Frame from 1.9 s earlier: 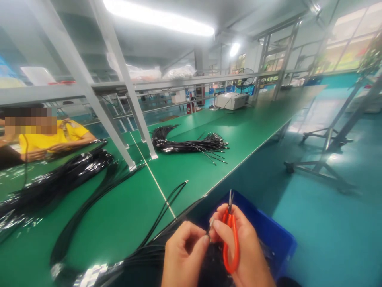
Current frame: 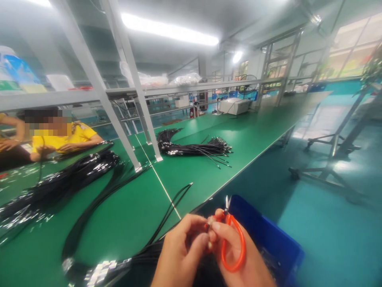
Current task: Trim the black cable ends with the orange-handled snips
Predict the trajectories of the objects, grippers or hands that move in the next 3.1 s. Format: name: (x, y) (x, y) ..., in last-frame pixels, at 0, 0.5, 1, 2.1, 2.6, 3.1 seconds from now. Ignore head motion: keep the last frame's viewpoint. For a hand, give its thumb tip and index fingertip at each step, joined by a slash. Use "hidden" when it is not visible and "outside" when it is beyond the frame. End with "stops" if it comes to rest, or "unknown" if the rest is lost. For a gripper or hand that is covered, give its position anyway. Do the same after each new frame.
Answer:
orange-handled snips: (231, 234) (228, 229) (233, 231) (222, 237) (222, 257) (214, 253)
black cable: (209, 231) (208, 232) (209, 233) (208, 232) (194, 225) (198, 232)
left hand: (203, 227)/(207, 225) (206, 230)/(208, 241) (206, 229)/(206, 241) (206, 230)/(207, 240) (197, 222)/(197, 226) (199, 229)/(201, 232)
right hand: (215, 222)/(216, 217) (208, 212)/(215, 213) (215, 213)/(219, 212) (213, 224)/(211, 226) (208, 250)/(208, 237) (192, 244)/(197, 260)

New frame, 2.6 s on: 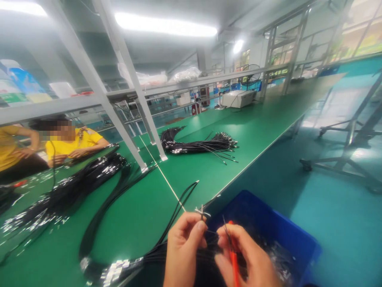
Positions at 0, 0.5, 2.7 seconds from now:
orange-handled snips: (233, 255) (224, 252) (259, 237)
black cable: (202, 223) (207, 231) (220, 229)
left hand: (205, 220)/(206, 224) (208, 227)/(210, 230) (217, 228)/(223, 232)
right hand: (218, 248)/(217, 235) (201, 242)/(207, 258) (233, 231)/(238, 223)

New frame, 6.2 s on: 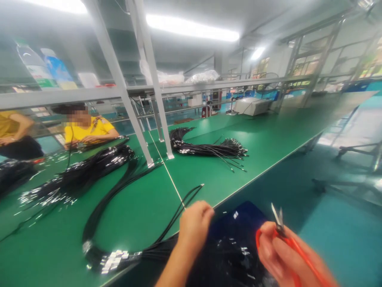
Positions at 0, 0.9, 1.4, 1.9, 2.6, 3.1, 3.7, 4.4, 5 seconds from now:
orange-handled snips: (285, 242) (255, 253) (254, 252) (244, 253) (245, 254) (243, 250) (243, 247) (243, 255) (235, 254)
black cable: (178, 217) (226, 243) (225, 248) (220, 242) (218, 242) (218, 239) (216, 239) (216, 239) (217, 234)
left hand: (210, 210)/(215, 216) (222, 240)/(222, 245) (226, 247)/(223, 252) (223, 233)/(220, 243) (218, 228)/(215, 232) (206, 231)/(216, 227) (213, 238)/(216, 246) (215, 236)/(213, 243) (215, 223)/(216, 233)
right hand: (268, 232)/(260, 227) (233, 234)/(241, 222) (232, 230)/(239, 230) (224, 234)/(226, 229) (225, 234)/(227, 231) (223, 231)/(226, 225) (224, 225)/(227, 225) (224, 230)/(226, 222) (220, 231)/(221, 232)

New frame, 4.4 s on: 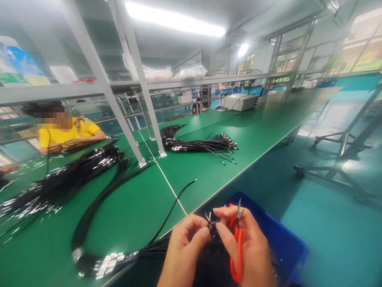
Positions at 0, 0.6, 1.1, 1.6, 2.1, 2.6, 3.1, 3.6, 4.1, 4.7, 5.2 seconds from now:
orange-handled snips: (237, 241) (230, 241) (232, 240) (234, 240) (237, 240) (239, 248) (218, 250) (220, 250) (225, 253) (225, 251) (243, 232)
black cable: (212, 230) (212, 225) (212, 225) (215, 230) (215, 227) (203, 218) (204, 226) (206, 225) (207, 226) (209, 225) (224, 232)
left hand: (211, 227)/(209, 234) (210, 215)/(211, 224) (202, 226)/(211, 215) (215, 232)/(220, 234) (216, 228)/(217, 235) (204, 219)/(205, 219) (204, 226)/(203, 226) (206, 225)/(207, 228) (206, 224)/(210, 224) (207, 222)/(212, 224) (216, 226)/(221, 235)
right hand: (218, 220)/(220, 212) (215, 222)/(216, 222) (215, 221)/(217, 220) (219, 220)/(221, 220) (220, 220)/(222, 214) (215, 247)/(218, 235) (200, 248)/(203, 253) (200, 248)/(206, 254) (204, 256)/(213, 264) (207, 254)/(216, 262) (224, 224)/(233, 211)

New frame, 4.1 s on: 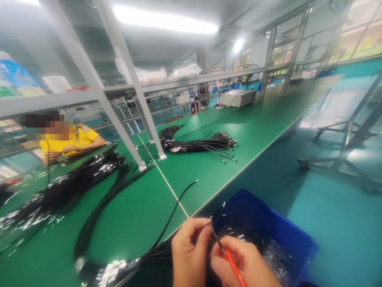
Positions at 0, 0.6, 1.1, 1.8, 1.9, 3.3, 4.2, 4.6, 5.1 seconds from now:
orange-handled snips: (229, 255) (229, 253) (247, 232) (243, 231) (243, 234) (238, 244) (237, 233) (233, 234) (236, 234)
black cable: (209, 228) (212, 227) (227, 233) (226, 231) (225, 231) (212, 228) (215, 229) (212, 232) (213, 231)
left hand: (209, 226)/(212, 225) (209, 224)/(214, 226) (219, 228)/(224, 236) (221, 230)/(225, 239) (219, 228)/(223, 237) (215, 226)/(213, 232) (216, 226)/(214, 235) (213, 227)/(213, 236) (212, 224)/(209, 236)
right hand: (207, 259)/(217, 267) (211, 257)/(220, 264) (227, 225)/(236, 210) (223, 221)/(232, 211) (225, 222)/(233, 212) (231, 236)/(221, 250) (214, 220)/(220, 215) (213, 225)/(217, 218) (214, 221)/(220, 210)

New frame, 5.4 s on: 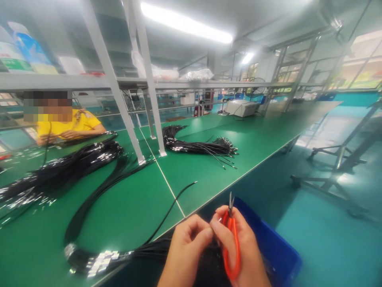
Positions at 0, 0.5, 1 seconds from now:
black cable: (212, 231) (205, 236) (210, 232)
left hand: (215, 229)/(209, 239) (206, 233)/(203, 240) (211, 226)/(205, 237)
right hand: (212, 217)/(218, 213) (208, 227)/(210, 213) (212, 223)/(220, 214)

